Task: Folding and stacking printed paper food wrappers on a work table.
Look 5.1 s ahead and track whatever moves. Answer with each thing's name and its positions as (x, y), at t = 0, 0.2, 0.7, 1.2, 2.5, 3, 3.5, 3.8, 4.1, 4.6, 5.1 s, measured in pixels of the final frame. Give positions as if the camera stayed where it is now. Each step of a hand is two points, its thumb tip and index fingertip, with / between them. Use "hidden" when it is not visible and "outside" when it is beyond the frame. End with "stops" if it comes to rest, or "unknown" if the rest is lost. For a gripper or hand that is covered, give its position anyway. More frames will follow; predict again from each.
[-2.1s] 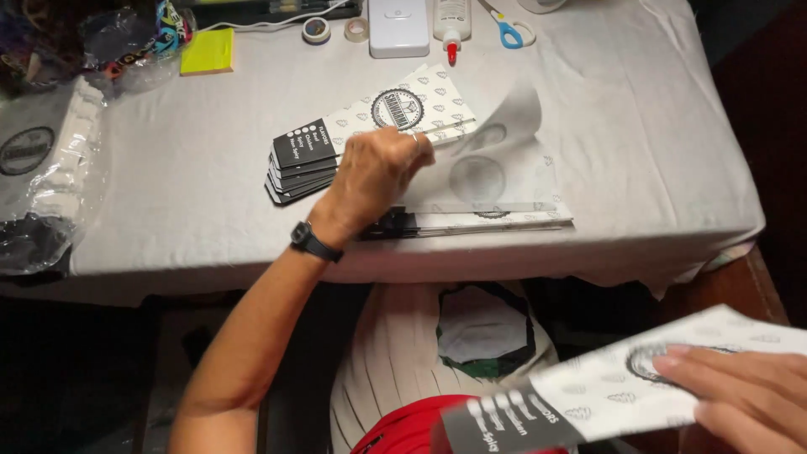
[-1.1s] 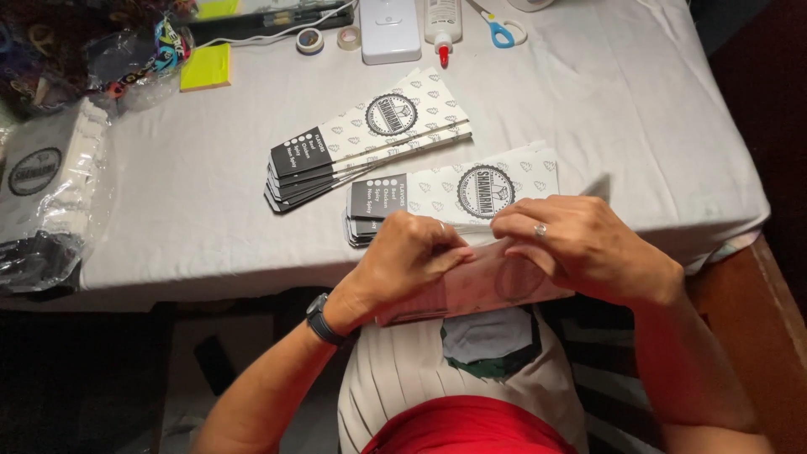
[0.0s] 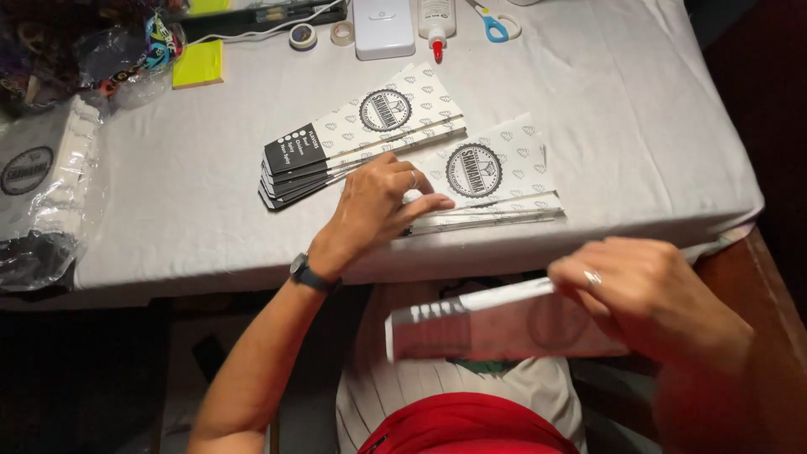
stack of folded printed wrappers: (460, 189) (460, 189) (460, 189) (460, 189) (460, 189) (460, 189) (460, 189) (435, 193) (442, 194) (451, 194) (452, 193)
bunch of printed paper wrappers: (517, 322) (490, 277) (478, 271) (544, 351) (475, 276) (576, 337) (453, 189) hidden hidden hidden hidden
printed paper wrapper: hidden hidden hidden (442, 165) (449, 184) hidden hidden hidden hidden hidden hidden
printed paper wrapper: hidden hidden hidden hidden (475, 244) (458, 157) hidden hidden hidden hidden hidden
left hand: (452, 212)/(428, 204) (477, 263)/(455, 255) (473, 264)/(459, 255) (405, 138)/(390, 135) (455, 231)/(442, 227) (424, 180)/(408, 184) (310, 143)/(317, 138) (419, 236)/(412, 154) (420, 250)/(416, 153) (438, 245)/(418, 154) (436, 221)/(422, 172)
right hand: (565, 276)/(569, 295) (518, 250)/(535, 253) (508, 243)/(502, 233) (590, 387)/(583, 379) (506, 275)/(530, 272) (659, 386)/(640, 301) (466, 212)/(467, 197) (491, 245)/(455, 145) (516, 240)/(467, 150) (506, 233)/(471, 138) (449, 216)/(449, 169)

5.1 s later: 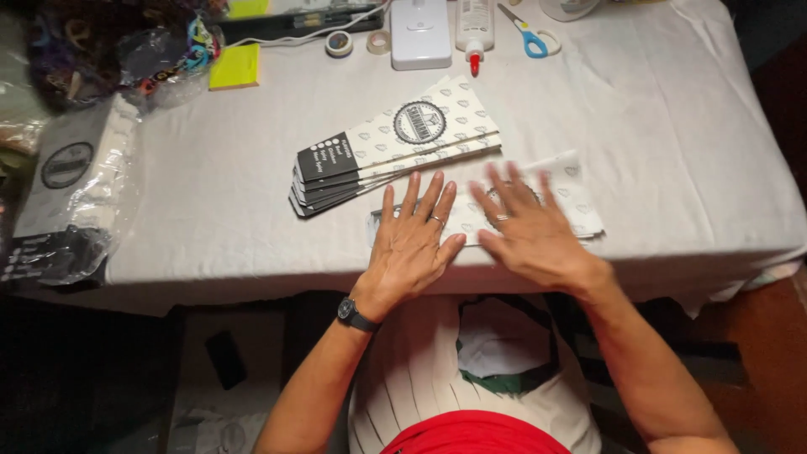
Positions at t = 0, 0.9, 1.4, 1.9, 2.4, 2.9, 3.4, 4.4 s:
bunch of printed paper wrappers: hidden (404, 127) (526, 144) (533, 295) (568, 398) (520, 311) (502, 318) (540, 326)
printed paper wrapper: hidden hidden hidden (516, 172) (497, 197) (488, 200) (488, 200) hidden
left hand: (464, 236)/(452, 186) (381, 148)/(375, 150) (473, 138)/(464, 129) (474, 149)/(468, 147) (472, 198)/(458, 206) (497, 293)/(495, 292) (507, 298)/(499, 287) (437, 151)/(427, 150)
right hand: (478, 232)/(480, 184) (581, 200)/(573, 153) (588, 157)/(593, 128) (596, 312)/(584, 317) (629, 392)/(615, 388) (547, 291)/(558, 292) (545, 284)/(551, 283) (552, 329)/(523, 264)

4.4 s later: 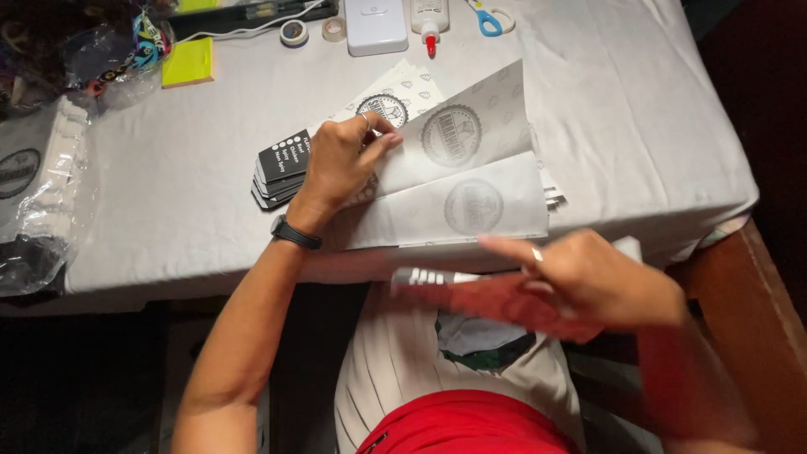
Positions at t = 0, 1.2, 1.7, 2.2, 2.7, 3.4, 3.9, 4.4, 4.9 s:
bunch of printed paper wrappers: (504, 300) (541, 308) (515, 290) (475, 289) (515, 324) (504, 311) (490, 281) (472, 303) (473, 306)
printed paper wrapper: hidden hidden hidden hidden (460, 189) (446, 170) stops
left hand: (397, 137)/(387, 137) (456, 205)/(431, 196) (487, 280)/(483, 266) (478, 281)/(467, 274) (422, 159)/(405, 157) (454, 211)/(421, 201) (478, 271)/(468, 275) (487, 286)/(471, 278) (489, 289)/(468, 282)
right hand: (517, 302)/(484, 242) (553, 286)/(511, 240) (525, 277)/(515, 270) (505, 269)/(504, 258) (555, 371)/(558, 361) (543, 318)/(549, 325) (506, 288)/(513, 272) (506, 271)/(511, 266) (503, 275)/(507, 271)

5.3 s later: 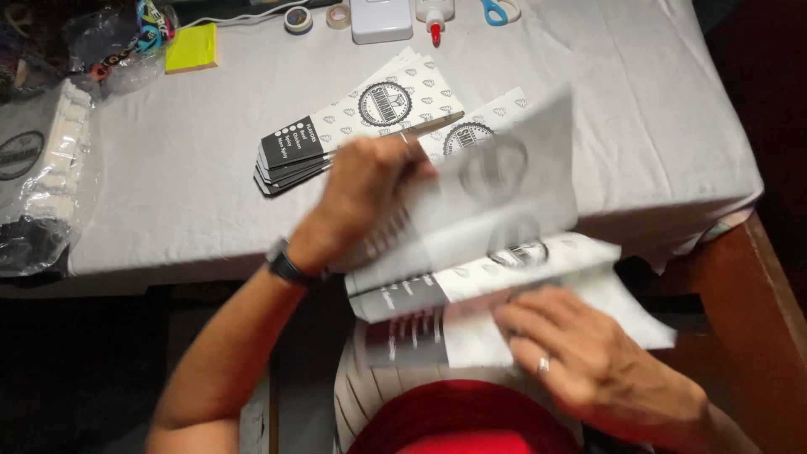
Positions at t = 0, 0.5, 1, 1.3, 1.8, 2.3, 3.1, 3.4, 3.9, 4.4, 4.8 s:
bunch of printed paper wrappers: (492, 309) (508, 357) (490, 288) (480, 286) (465, 298) (515, 375) (492, 293) (478, 293) (465, 299) (514, 358) (493, 331)
printed paper wrapper: (473, 195) (458, 150) (445, 156) (445, 156) (445, 156) hidden hidden hidden hidden hidden hidden
printed paper wrapper: hidden hidden hidden hidden hidden (452, 122) (443, 148) (443, 148) (443, 148) hidden hidden
printed paper wrapper: hidden hidden hidden hidden hidden hidden hidden hidden hidden (462, 130) (454, 146)
left hand: (439, 172)/(419, 173) (433, 151)/(407, 158) (478, 280)/(463, 277) (471, 272)/(463, 274) (473, 267)/(460, 262) (410, 96)/(387, 95) (476, 279)/(472, 277) (474, 271)/(467, 271) (480, 272)/(464, 264) (430, 110)/(394, 111) (451, 184)/(410, 183)
right hand: (512, 349)/(517, 338) (542, 356)/(543, 371) (502, 289)/(529, 282) (508, 270)/(496, 264) (500, 274)/(517, 275) (534, 369)/(546, 384) (508, 302)/(532, 289) (507, 275)/(500, 266) (502, 272)/(517, 275) (542, 362)/(539, 376) (543, 323)/(529, 334)

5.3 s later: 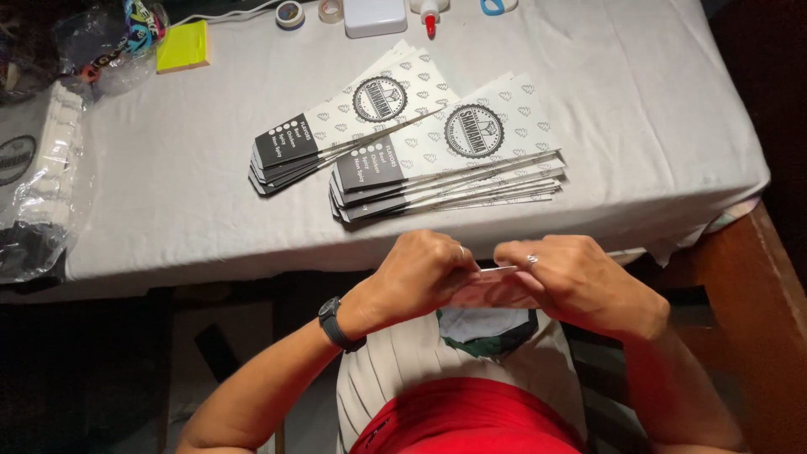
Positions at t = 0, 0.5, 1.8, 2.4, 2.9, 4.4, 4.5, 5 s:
bunch of printed paper wrappers: (492, 285) (468, 299) (479, 319) (466, 304) (488, 298) (474, 292) (468, 287) (519, 327)
printed paper wrapper: hidden hidden hidden hidden (468, 221) (441, 140) (441, 140) hidden
left hand: (471, 273)/(471, 277) (480, 272)/(471, 268) (403, 178)/(407, 187) (471, 281)/(466, 280) (425, 194)/(426, 199) (482, 274)/(472, 267) (475, 261)/(467, 254) (405, 87)/(381, 88)
right hand: (514, 275)/(508, 266) (506, 275)/(524, 276) (520, 309)/(523, 322) (506, 279)/(485, 267) (508, 318)/(522, 308) (501, 261)/(506, 260) (501, 268)/(516, 270) (551, 354)/(545, 362)

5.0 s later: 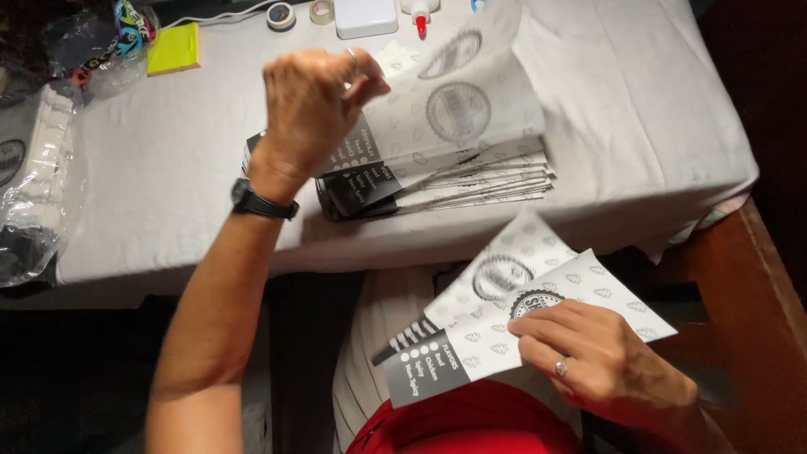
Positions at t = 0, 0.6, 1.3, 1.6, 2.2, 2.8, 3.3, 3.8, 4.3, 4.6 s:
stack of folded printed wrappers: (441, 179) (441, 179) (441, 179) (441, 179) (441, 179) (424, 152) (436, 170) (434, 174) (434, 168) (429, 182)
bunch of printed paper wrappers: (511, 322) (481, 287) (462, 274) (497, 316) (514, 230) hidden hidden hidden hidden hidden
printed paper wrapper: (435, 111) (439, 139) (439, 139) hidden hidden hidden hidden hidden hidden hidden
printed paper wrapper: hidden hidden (468, 239) (430, 108) (440, 146) hidden hidden hidden hidden hidden
left hand: (396, 86)/(373, 86) (470, 270)/(459, 261) (458, 227)/(451, 227) (393, 80)/(368, 77) (393, 146)/(392, 141) (421, 234)/(396, 126) (416, 231)/(392, 145) (406, 228)/(401, 131) (430, 241)/(407, 133) (430, 201)/(428, 155)
right hand: (542, 347)/(538, 356) (508, 255)/(511, 266) (495, 265)/(517, 269) (540, 357)/(528, 351) (548, 188)/(539, 193) (472, 212)/(431, 98) (512, 230)/(459, 116) (510, 223)/(454, 125) (494, 218)/(458, 111) (439, 200)/(427, 148)

